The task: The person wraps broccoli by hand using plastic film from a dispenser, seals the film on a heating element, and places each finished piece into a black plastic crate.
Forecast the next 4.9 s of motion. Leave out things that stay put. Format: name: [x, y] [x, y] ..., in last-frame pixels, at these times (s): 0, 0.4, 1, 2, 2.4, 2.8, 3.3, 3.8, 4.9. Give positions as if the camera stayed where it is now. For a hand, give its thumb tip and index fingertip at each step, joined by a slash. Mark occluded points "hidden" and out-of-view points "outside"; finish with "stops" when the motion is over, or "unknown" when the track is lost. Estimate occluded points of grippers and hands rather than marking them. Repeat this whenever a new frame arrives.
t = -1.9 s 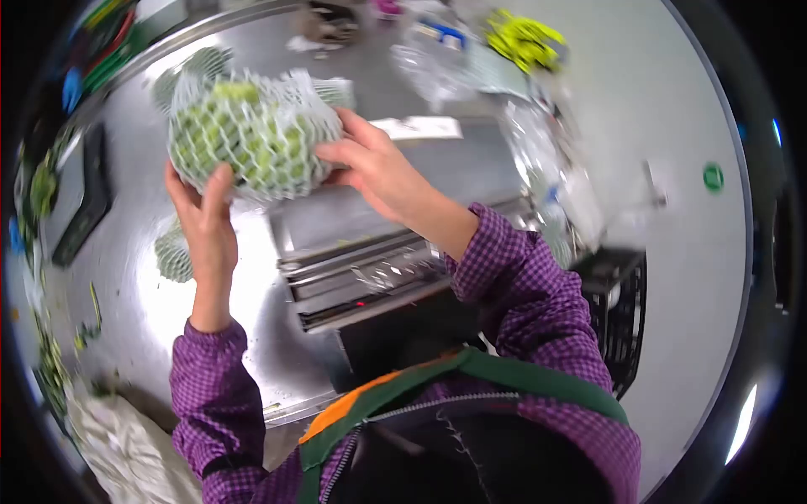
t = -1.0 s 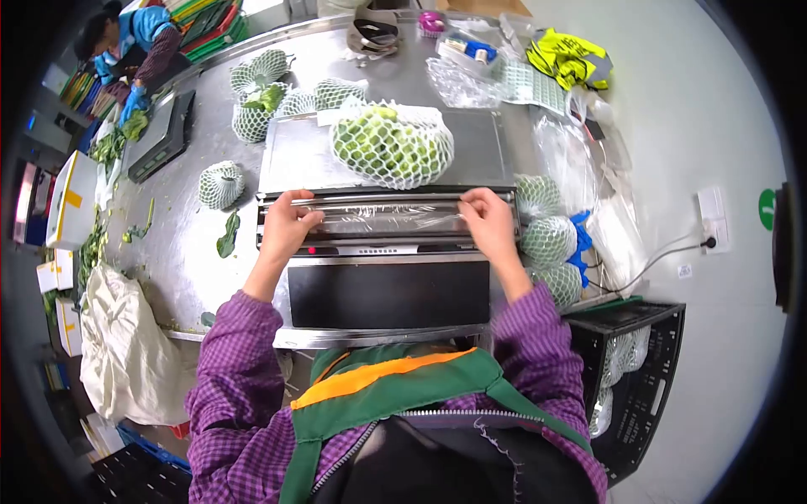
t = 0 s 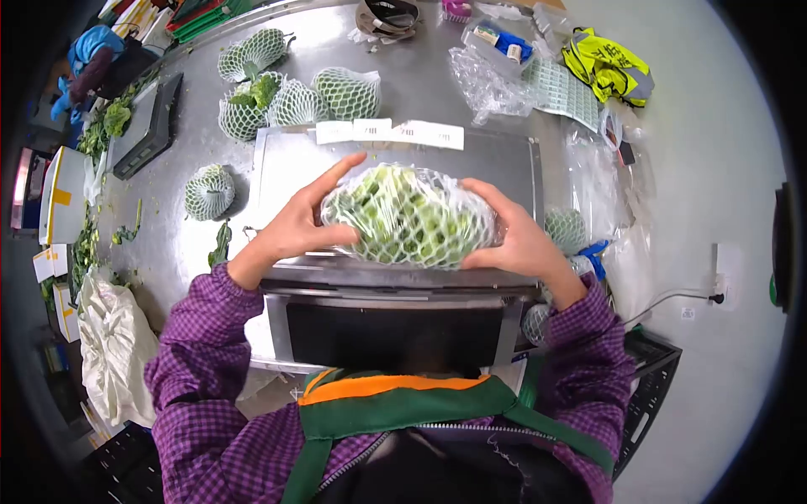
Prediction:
broccoli in white foam net: [407, 217] [404, 369] [399, 368] [407, 434] [396, 438] [455, 407] [630, 314] [607, 313] [607, 313]
small broccoli in white foam net: [209, 192] [209, 192] [209, 192] [209, 192] [209, 192] [209, 192] [209, 192] [209, 192] [418, 192]
clear plastic film: [407, 227] [405, 336] [400, 363] [415, 430] [395, 432] hidden hidden hidden hidden
left hand: [361, 247]/[362, 172] [353, 337]/[381, 374] [294, 359]/[306, 368] [418, 383]/[438, 412] [390, 397]/[411, 423] [457, 372]/[480, 383] [529, 361]/[533, 362] [219, 263]/[210, 255] [345, 235]/[337, 208]
right hand: [463, 266]/[459, 191] [450, 338]/[437, 371] [496, 352]/[485, 358] [425, 412]/[409, 390] [430, 473]/[419, 425] [469, 443]/[471, 381] [635, 323]/[640, 285] [590, 193]/[585, 178] [463, 187]/[455, 186]

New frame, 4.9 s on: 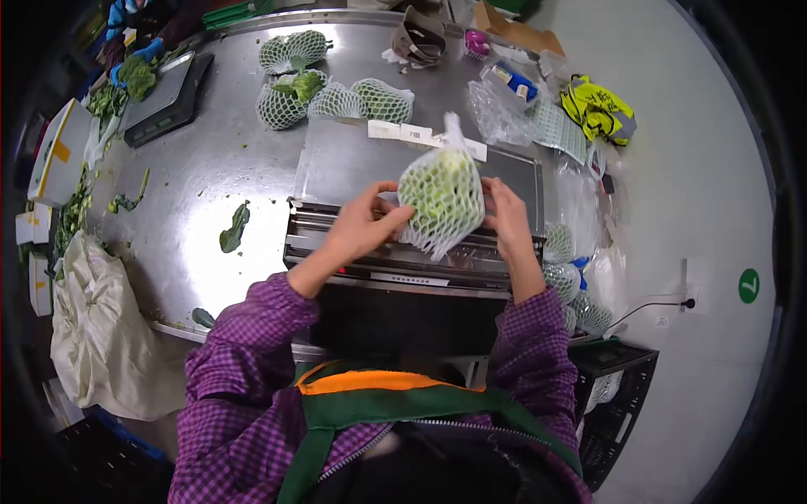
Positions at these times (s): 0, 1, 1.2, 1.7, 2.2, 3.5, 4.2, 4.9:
small broccoli in white foam net: [441, 195] [425, 181] [439, 184] [418, 343] [424, 381] [468, 404] [546, 333] [588, 267]
clear plastic film: hidden [435, 192] [448, 198] [441, 319] [432, 372] [476, 405] hidden hidden
left hand: [401, 211]/[390, 191] [412, 243]/[418, 129] [436, 234]/[448, 130] [413, 310]/[434, 334] [416, 367]/[430, 373] [471, 364]/[472, 368] [542, 295]/[542, 298] [291, 233]/[300, 222]
right hand: [492, 187]/[481, 188] [477, 174]/[468, 147] [467, 189]/[459, 165] [478, 310]/[448, 346] [445, 357]/[434, 356] [496, 418]/[488, 400] [572, 365]/[595, 320] [594, 230]/[605, 217]

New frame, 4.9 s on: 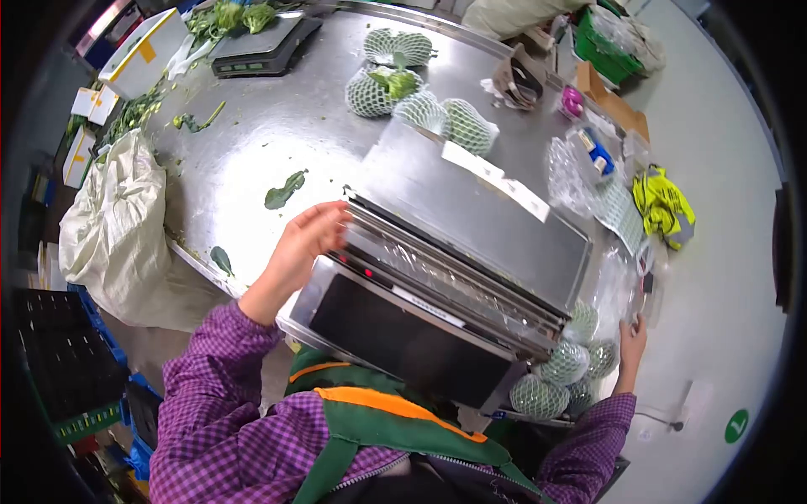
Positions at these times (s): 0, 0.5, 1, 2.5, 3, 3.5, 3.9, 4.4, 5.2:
leafy broccoli in white foam net: [382, 89] [382, 89] [360, 60] [563, 298] [502, 240] [422, 378] [402, 384] [397, 386] [374, 411]
clear plastic film: hidden hidden hidden [574, 333] [506, 247] [441, 347] [414, 366] [406, 378] [383, 396]
left hand: [337, 215]/[350, 208] [362, 77]/[338, 94] [304, 65]/[326, 65] [388, 199]/[437, 231] [461, 240]/[480, 194] [396, 320]/[412, 358] [355, 338]/[372, 367] [296, 339]/[301, 358] [401, 388]/[400, 400]
right hand: [620, 322]/[635, 314] [417, 80]/[441, 64] [381, 83]/[393, 41] [687, 370]/[674, 363] [553, 297]/[562, 239] [490, 366]/[451, 387] [459, 419]/[441, 427] [500, 396]/[491, 398] [404, 407]/[400, 398]

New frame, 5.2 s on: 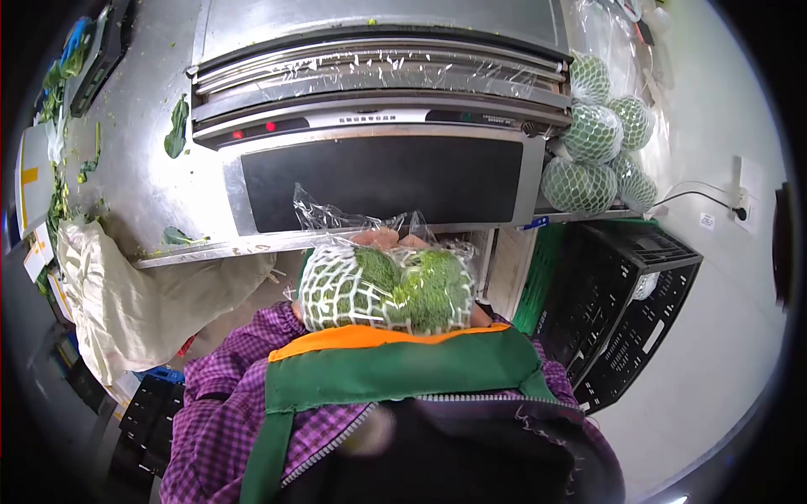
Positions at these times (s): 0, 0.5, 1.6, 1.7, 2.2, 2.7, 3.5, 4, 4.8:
leafy broccoli in white foam net: [386, 287] [423, 315] [636, 353] [631, 348] hidden hidden hidden hidden hidden
clear plastic film: [382, 265] [417, 296] hidden hidden hidden hidden hidden hidden [408, 106]
left hand: [387, 247]/[394, 264] [416, 269]/[440, 275] [587, 318]/[576, 314] [572, 308]/[561, 304] [546, 277]/[540, 272] [205, 64]/[226, 49] outside outside [247, 155]/[241, 149]
right hand: [422, 262]/[413, 253] [465, 243]/[434, 238] [631, 386]/[640, 380] [632, 378]/[631, 372] [641, 341]/[642, 343] outside unknown

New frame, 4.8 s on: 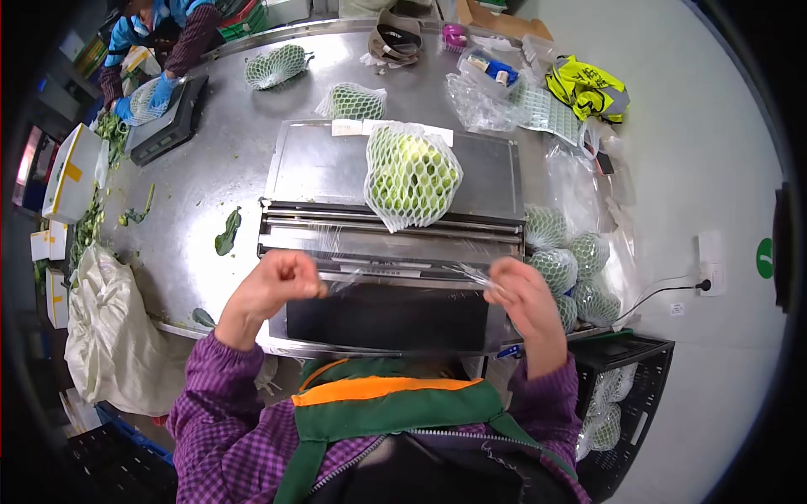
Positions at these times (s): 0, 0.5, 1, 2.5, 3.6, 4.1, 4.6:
round broccoli in white foam net: [411, 175] [411, 160] [399, 327] [431, 397] [478, 408] [569, 491] hidden
clear plastic film: [406, 271] [411, 174] [407, 300] [399, 378] hidden hidden hidden
left hand: [317, 281]/[313, 277] [388, 212]/[407, 118] [376, 289]/[392, 311] [374, 355]/[370, 369] [482, 354]/[481, 361] [516, 418]/[516, 414] [497, 393]/[499, 385]
right hand: [503, 270]/[497, 266] [435, 169]/[436, 138] [435, 287]/[417, 327] [428, 366]/[421, 368] [499, 425]/[516, 382] [581, 495]/[582, 495] [609, 457]/[613, 457]

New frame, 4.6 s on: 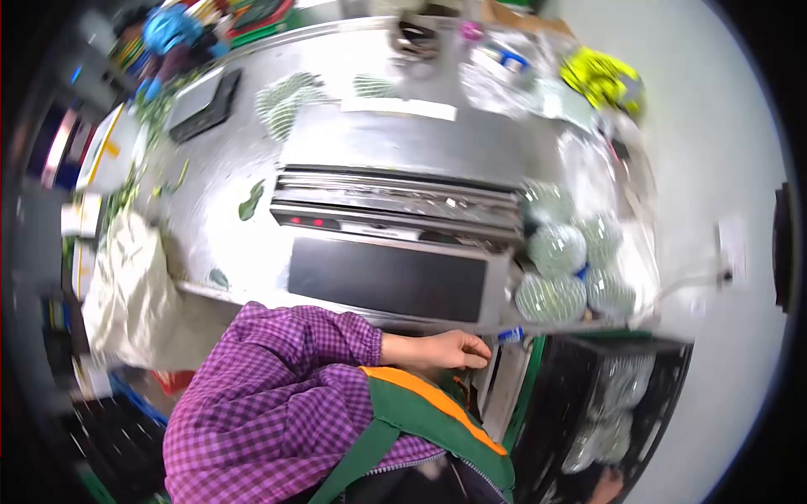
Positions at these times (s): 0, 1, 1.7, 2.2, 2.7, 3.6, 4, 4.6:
oblong broccoli in white foam net: [285, 116] [284, 115] [394, 133] [397, 138] [397, 138] [390, 200] [368, 294] [367, 300]
clear plastic film: hidden hidden hidden [388, 198] [347, 186] [390, 193] [373, 272] [369, 288]
left hand: [484, 363]/[490, 358] [262, 124]/[274, 135] [362, 161]/[353, 130] [322, 190]/[311, 183] [226, 218]/[234, 228] [327, 168]/[358, 195] [314, 268]/[332, 298] [275, 283]/[281, 296]
right hand: [610, 467]/[615, 469] [293, 101]/[315, 93] [424, 165]/[461, 111] [461, 198]/[473, 198] [534, 194]/[517, 189] [434, 182]/[420, 203] [444, 280]/[416, 316] [494, 285]/[486, 288]

